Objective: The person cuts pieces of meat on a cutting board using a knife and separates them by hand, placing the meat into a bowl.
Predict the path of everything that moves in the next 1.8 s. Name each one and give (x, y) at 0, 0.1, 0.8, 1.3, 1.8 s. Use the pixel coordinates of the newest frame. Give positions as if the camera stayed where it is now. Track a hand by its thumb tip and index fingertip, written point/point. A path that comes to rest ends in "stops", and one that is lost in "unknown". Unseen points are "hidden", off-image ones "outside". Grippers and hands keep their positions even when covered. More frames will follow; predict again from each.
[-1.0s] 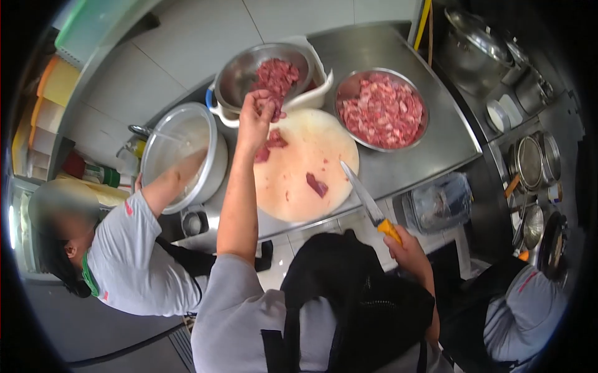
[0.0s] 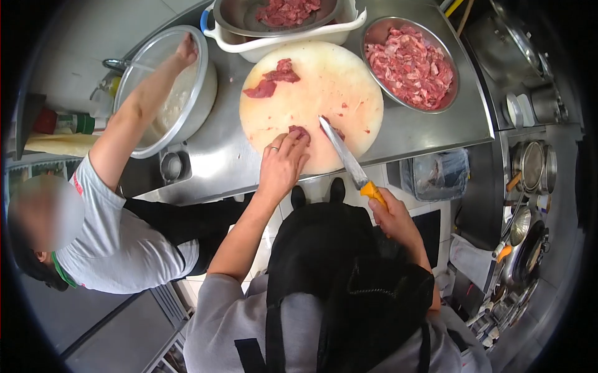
yellow-handled knife: (353, 166) (351, 164) (352, 162) (353, 165) (344, 181)
small piece of red meat: (299, 134) (299, 134) (309, 145) stops
left hand: (302, 155)/(305, 141) (304, 158)/(306, 140) (306, 153)/(306, 146) (304, 167)/(314, 155) (308, 151)/(307, 145)
right hand: (371, 202)/(370, 198) (370, 199)/(367, 196) (370, 197)/(365, 193) (370, 198)/(367, 197) (359, 207)/(357, 208)

